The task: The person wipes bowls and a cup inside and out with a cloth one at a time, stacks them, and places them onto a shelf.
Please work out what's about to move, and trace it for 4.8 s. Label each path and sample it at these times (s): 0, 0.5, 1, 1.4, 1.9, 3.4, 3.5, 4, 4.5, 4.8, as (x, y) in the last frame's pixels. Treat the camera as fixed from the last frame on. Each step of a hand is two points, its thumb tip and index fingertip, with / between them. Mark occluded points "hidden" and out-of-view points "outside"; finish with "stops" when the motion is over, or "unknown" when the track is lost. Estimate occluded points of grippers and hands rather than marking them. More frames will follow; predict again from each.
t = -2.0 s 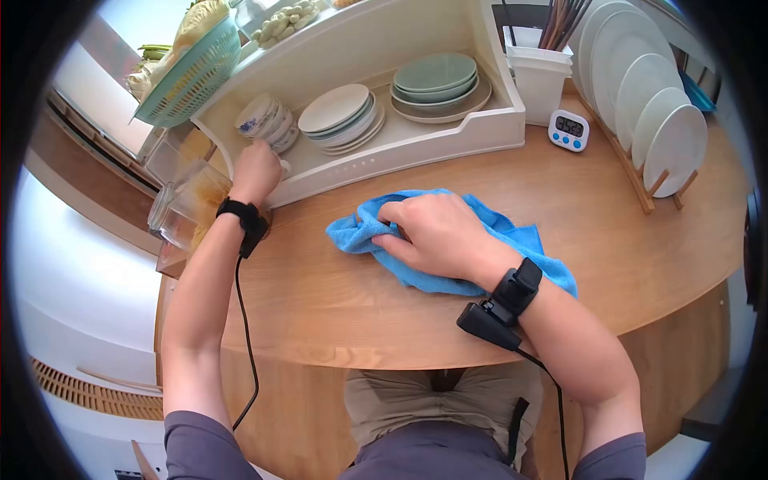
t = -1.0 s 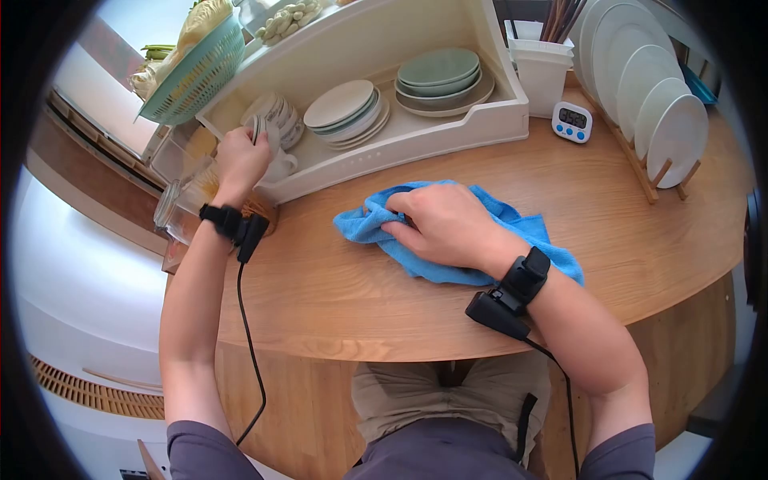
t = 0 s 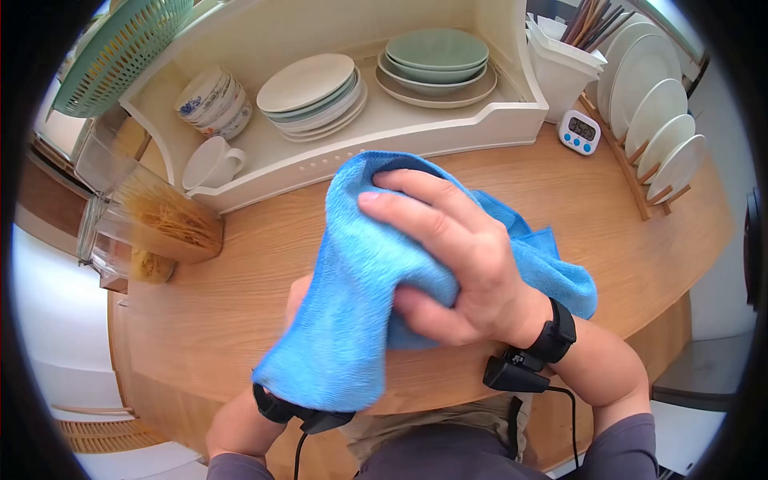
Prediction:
blue microfiber cloth: (378, 264) (432, 295) (342, 275) (341, 310) (395, 315) (491, 190) (508, 176) (403, 280) (387, 266) (389, 259)
white bowl with green stripes: (331, 253) (362, 280) (347, 256) (334, 237) (346, 270) (313, 242) (316, 253) (351, 281) (388, 309) (410, 325)
left hand: (371, 286)/(375, 264) (323, 251)/(380, 245) (302, 280)/(348, 248) (278, 236)/(363, 201) (275, 252)/(347, 174) (226, 213)/(307, 168) (230, 216)/(327, 168) (323, 232)/(393, 224) (311, 225)/(390, 242) (311, 245)/(387, 240)
right hand: (390, 292)/(368, 198) (455, 206)/(386, 187) (369, 347)/(370, 180) (362, 332)/(358, 208) (370, 318)/(363, 217) (508, 116)/(505, 129) (539, 101)/(528, 121) (436, 290)/(418, 229) (369, 328)/(331, 303) (419, 252)/(385, 211)

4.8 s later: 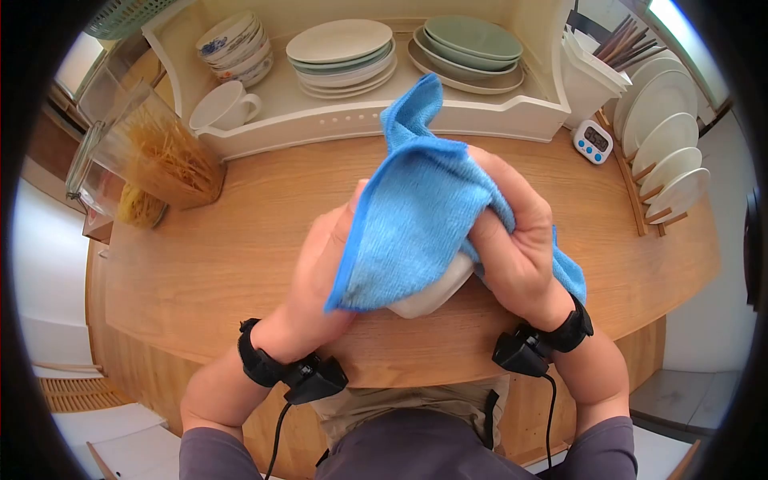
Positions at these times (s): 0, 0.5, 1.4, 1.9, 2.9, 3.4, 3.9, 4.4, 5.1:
blue microfiber cloth: (426, 210) (420, 157) (410, 236) (425, 192) (408, 253) (402, 242) (422, 186) (459, 194) (475, 189)
white bowl with green stripes: (432, 286) (367, 220) (402, 267) (424, 297) (374, 199) (399, 297) (391, 272) (359, 160) (386, 191)
left hand: (345, 184)/(415, 198) (310, 154)/(404, 145) (283, 186)/(433, 195) (381, 220)/(426, 203) (305, 175)/(426, 187) (364, 212)/(421, 200) (320, 181)/(407, 169) (279, 134)/(376, 139) (395, 198)/(398, 139)
right hand: (456, 209)/(433, 160) (448, 200)/(426, 150) (386, 279)/(368, 239) (473, 220)/(440, 163) (381, 279)/(357, 256) (429, 258)/(394, 214) (459, 226)/(430, 153) (467, 168)/(454, 149) (462, 176)/(460, 166)

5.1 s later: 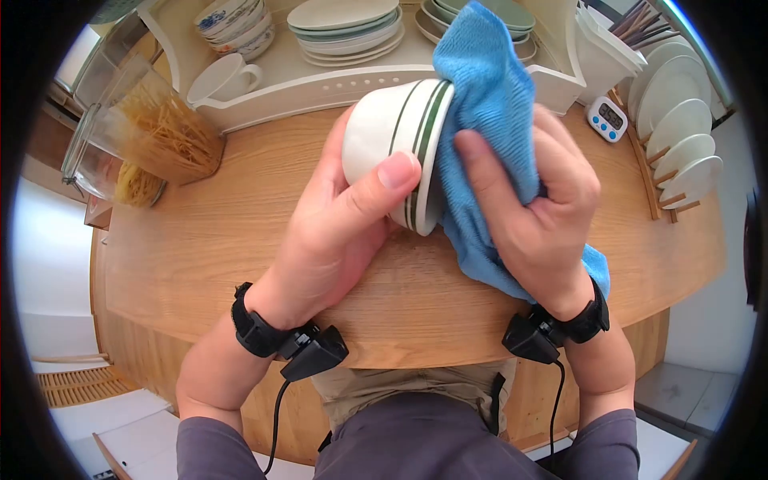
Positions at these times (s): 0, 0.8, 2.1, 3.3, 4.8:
blue microfiber cloth: (494, 150) (480, 170) (480, 181) (478, 215) (501, 219)
white bowl with green stripes: (396, 150) (400, 160) (398, 164) (421, 188) (419, 170)
left hand: (407, 152)/(408, 98) (361, 114)/(443, 121) (375, 117)/(421, 108) (392, 123)/(466, 149) (383, 129)/(404, 156)
right hand: (480, 135)/(477, 126) (462, 209)/(457, 126) (455, 197)/(452, 164) (432, 247)/(427, 218) (494, 140)/(498, 146)

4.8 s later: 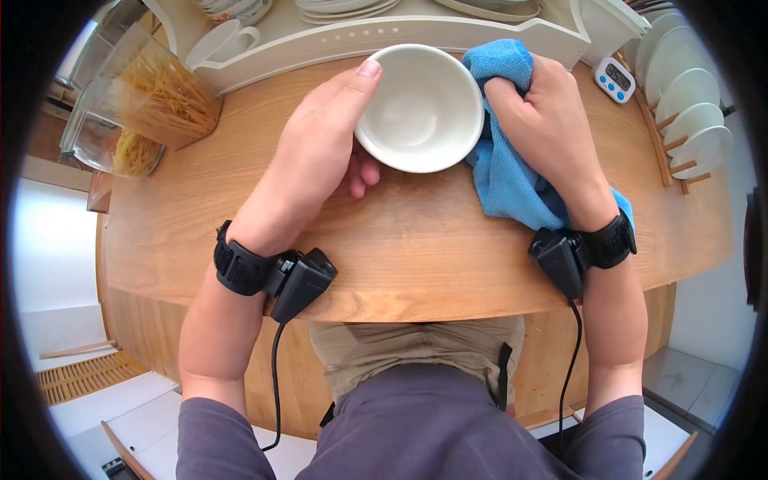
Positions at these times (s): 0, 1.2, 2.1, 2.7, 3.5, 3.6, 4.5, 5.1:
blue microfiber cloth: (506, 162) (500, 158) (512, 162) (534, 193) (549, 196) (548, 197) (614, 191) (632, 371)
white bowl with green stripes: (418, 109) (410, 98) (409, 100) (398, 95) stops
white cup with handle: (221, 47) (221, 47) (221, 47) (228, 42) (237, 36) (252, 12) (323, 479) outside
left hand: (377, 61)/(402, 97) (363, 54)/(389, 64) (351, 58)/(376, 53) outside (252, 18)/(251, 13) outside outside/(269, 461) outside
right hand: (495, 80)/(500, 88) (489, 94)/(497, 100) (491, 102)/(505, 110) (502, 104)/(503, 114) (502, 108)/(495, 112) (504, 107)/(495, 110) (708, 169)/(692, 136) unknown

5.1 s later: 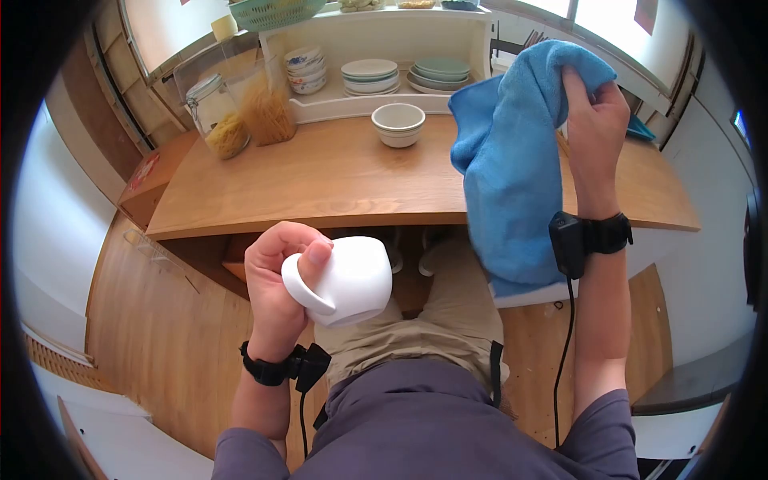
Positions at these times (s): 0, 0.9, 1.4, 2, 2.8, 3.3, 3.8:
blue microfiber cloth: (516, 162) (565, 273) (457, 379) (485, 376) (519, 371) (535, 377) (516, 392)
white cup with handle: (348, 280) (369, 376) (399, 431) (422, 409) (458, 416) (437, 477) (442, 445)
left hand: (321, 244)/(323, 246) (354, 309)/(363, 301) (438, 388)/(435, 366) (446, 407)/(412, 325) (461, 410)/(430, 342) (462, 479)/(437, 336) (465, 453)/(451, 338)
right hand: (570, 67)/(568, 66) (678, 275)/(695, 205) (440, 372)/(435, 335) unknown

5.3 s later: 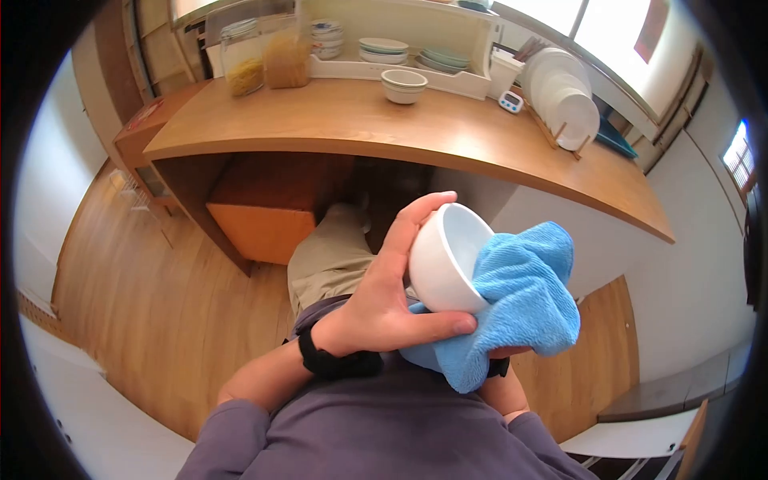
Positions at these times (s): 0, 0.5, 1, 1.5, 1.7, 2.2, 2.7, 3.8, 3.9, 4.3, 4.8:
blue microfiber cloth: (516, 300) (510, 280) (521, 257) (522, 257) (517, 263) (520, 295) (506, 319) (494, 146) (493, 146) (499, 149) (499, 149)
white cup with handle: (452, 258) (458, 241) (469, 228) (456, 228) (451, 233) (455, 259) (486, 286) (313, 92) (312, 94) (302, 99) (289, 116)
left hand: (467, 325)/(449, 195) (429, 293)/(404, 178) (468, 305)/(410, 171) (470, 297)/(408, 170) (466, 289)/(421, 178) (467, 298)/(439, 202) (486, 319)/(456, 216) (337, 104)/(295, 73) (338, 107)/(297, 75) (333, 106)/(281, 71) (289, 268)/(291, 272)
right hand: (480, 250)/(484, 233) (460, 250)/(462, 236) (490, 224)/(483, 215) (483, 265)/(497, 240) (477, 267)/(497, 235) (472, 252)/(502, 213) (508, 271)/(514, 244) (510, 149)/(517, 138) (515, 148)/(520, 135) (534, 163)/(531, 157) (472, 300)/(466, 307)

